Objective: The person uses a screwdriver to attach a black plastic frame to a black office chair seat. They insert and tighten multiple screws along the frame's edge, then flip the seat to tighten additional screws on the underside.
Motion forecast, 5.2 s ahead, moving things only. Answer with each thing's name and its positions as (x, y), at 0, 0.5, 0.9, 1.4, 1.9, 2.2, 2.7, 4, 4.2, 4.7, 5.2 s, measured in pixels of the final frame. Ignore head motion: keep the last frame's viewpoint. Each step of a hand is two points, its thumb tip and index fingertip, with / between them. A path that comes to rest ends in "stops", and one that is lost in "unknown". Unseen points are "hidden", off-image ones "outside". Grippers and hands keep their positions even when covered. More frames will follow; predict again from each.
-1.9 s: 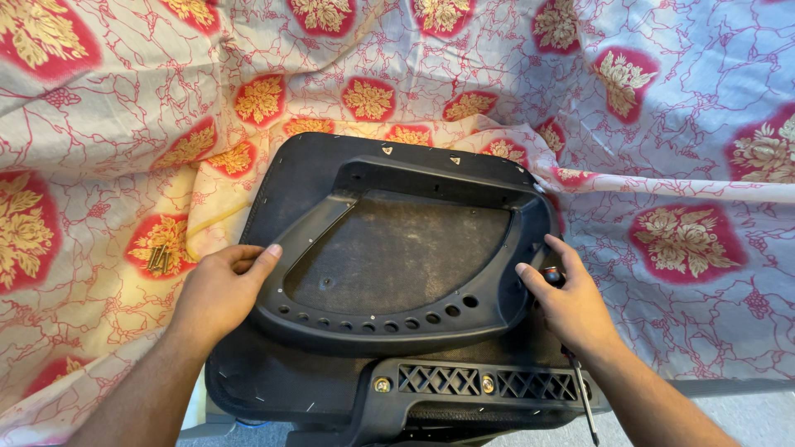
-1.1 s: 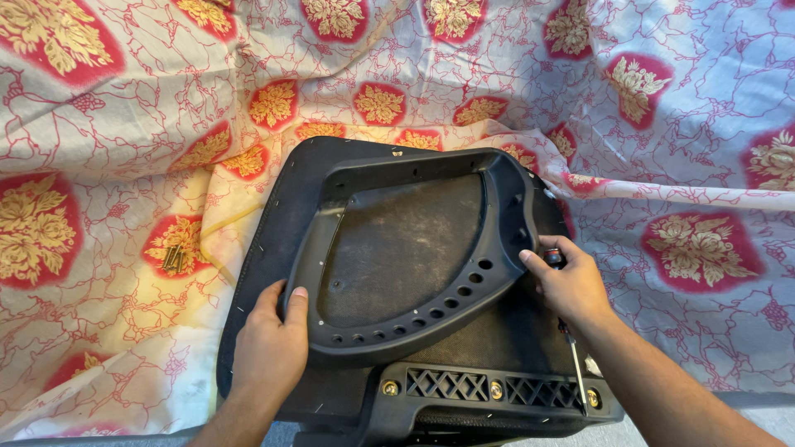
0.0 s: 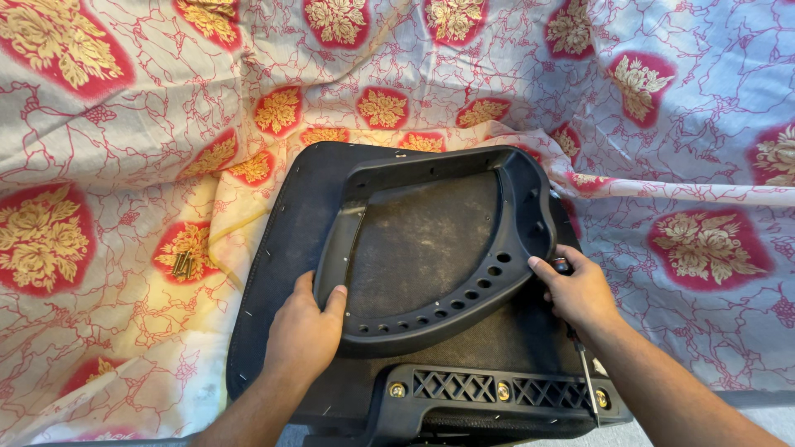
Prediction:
red and black screwdriver: (574, 329) (572, 343) (573, 344) (573, 344) (574, 346) (571, 364) (606, 269) (465, 246) stops
left hand: (341, 286)/(310, 272) (442, 325)/(406, 298) (451, 342)/(416, 314) (451, 348)/(419, 320) (454, 346)/(418, 328) (424, 323)/(418, 327) (410, 311)/(416, 312) stops
right hand: (531, 262)/(539, 254) (536, 264)/(536, 285) (535, 262)/(536, 288) (530, 260)/(531, 281) (531, 261)/(535, 281) (541, 273)/(550, 281) (643, 233)/(660, 206) (478, 223)/(503, 193) (478, 222)/(506, 194) (462, 223)/(490, 190) (465, 231)/(490, 187)

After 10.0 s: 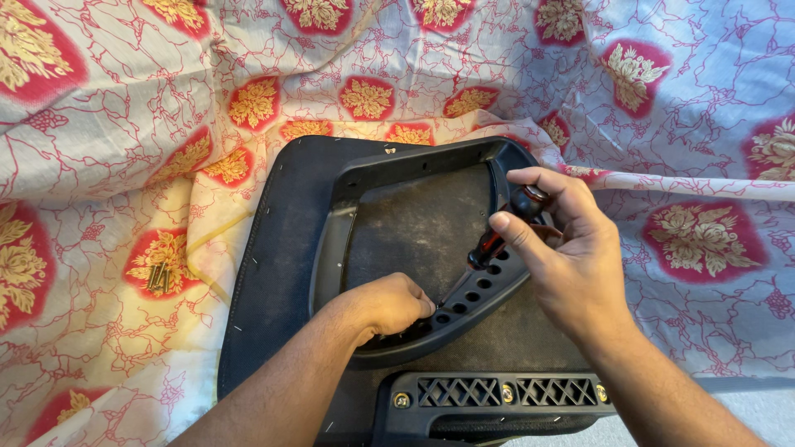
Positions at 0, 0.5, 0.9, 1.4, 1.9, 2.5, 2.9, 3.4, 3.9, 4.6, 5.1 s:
red and black screwdriver: (491, 242) (496, 240) (493, 242) (496, 242) (497, 242) (606, 239) (562, 330) (539, 329) (536, 329) (537, 332) (543, 333)
left hand: (431, 306)/(425, 310) (431, 307)/(426, 309) (429, 305)/(425, 308) (430, 305)/(426, 308) (431, 307)/(432, 309) (441, 307)/(441, 302) (443, 301)/(436, 306) (181, 251)/(172, 251) (154, 294)/(147, 288) (340, 273)/(305, 253) (336, 266)/(308, 255)
right hand: (503, 222)/(514, 177) (516, 221)/(524, 176) (513, 231)/(529, 178) (512, 229)/(524, 177) (520, 231)/(530, 178) (636, 189)/(661, 139) (508, 277)/(504, 249) (485, 292)/(486, 258) (483, 291)/(485, 257) (484, 293)/(487, 259) (494, 291)/(505, 270)

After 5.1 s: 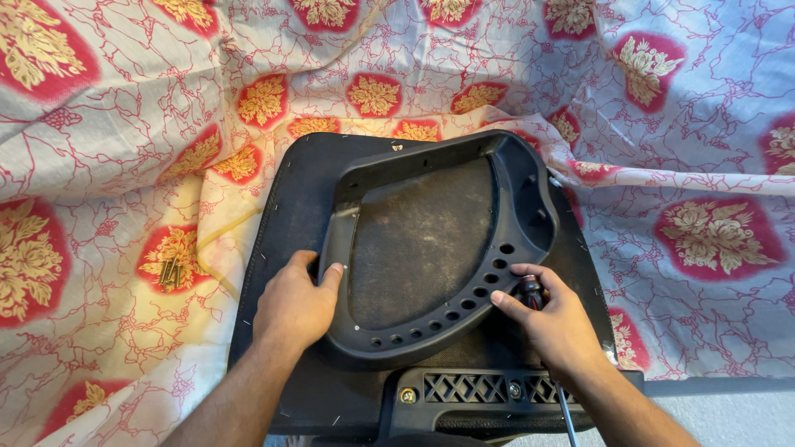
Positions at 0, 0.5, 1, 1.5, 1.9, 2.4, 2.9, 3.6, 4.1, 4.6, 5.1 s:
black plastic armrest frame: (484, 284) (477, 264) (472, 229) (481, 214) stops
red and black screwdriver: (544, 335) (536, 306) (534, 304) (586, 245) (563, 238) (535, 251) (521, 258) (525, 274) (540, 272) (531, 271) (528, 267)
small silver screw: (356, 328) (356, 328) (356, 328) (356, 328) (356, 328) (488, 312) stops
left hand: (336, 267)/(309, 256) (368, 331)/(278, 300) (459, 392)/(422, 349) (535, 347)/(484, 331) (494, 324)/(483, 303) (490, 323)/(484, 315) (488, 324)/(479, 310) (488, 325)/(480, 314) (490, 323)/(481, 310) (491, 325)/(484, 316) (492, 326)/(484, 318)
right hand: (494, 293)/(507, 271) (483, 260)/(502, 234) (478, 261)/(490, 228) (605, 192)/(605, 162) (598, 206)/(616, 161) (554, 230)/(570, 184) (534, 252)/(566, 188) (535, 267)/(550, 217) (561, 265)/(568, 215) (549, 265)/(555, 212) (531, 274)/(554, 215)

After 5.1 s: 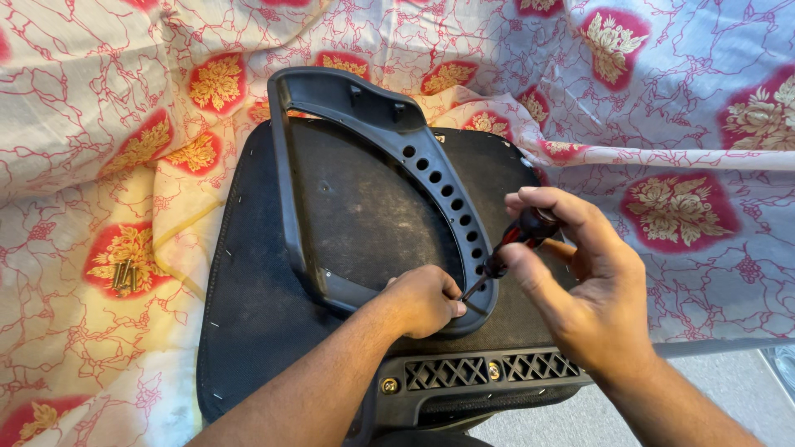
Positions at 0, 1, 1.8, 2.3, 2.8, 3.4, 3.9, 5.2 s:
right hand: (507, 259)/(529, 199) (515, 242)/(532, 186) (503, 250)/(520, 192) (521, 241)/(543, 184) (522, 244)/(544, 186) (526, 241)/(534, 188) (524, 246)/(536, 193) (523, 237)/(541, 186)

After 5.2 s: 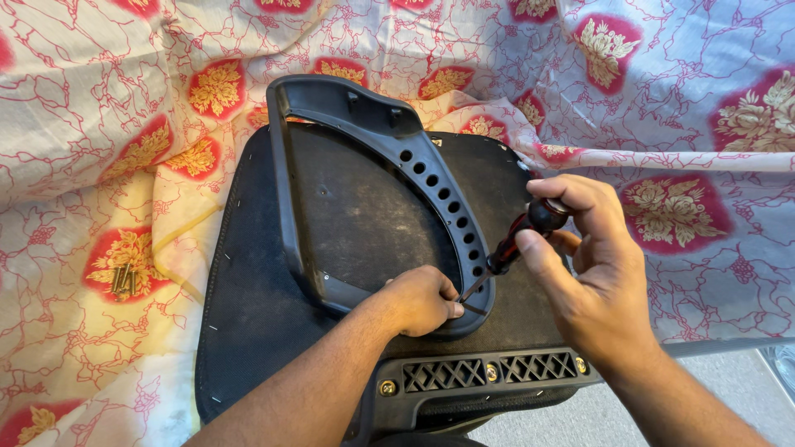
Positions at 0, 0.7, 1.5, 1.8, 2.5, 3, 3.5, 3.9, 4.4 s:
black plastic armrest frame: (448, 200) (448, 200) (448, 200) (448, 200) (438, 186) stops
red and black screwdriver: (507, 251) (513, 247) (516, 248) (541, 244) (528, 321) (524, 330) (525, 338) (525, 339) (526, 345)
left hand: (463, 314)/(456, 305) (463, 312)/(455, 303) (462, 312)/(456, 305) (462, 311)/(454, 304) (462, 303)/(453, 300) (455, 276)/(444, 278) (116, 288)/(99, 293) (111, 293)/(96, 289) (315, 233)/(282, 224)
right hand: (520, 238)/(537, 189) (536, 231)/(548, 182) (544, 232)/(547, 187) (591, 225)/(599, 180) (477, 259)/(484, 248) (474, 263)/(474, 256) stops

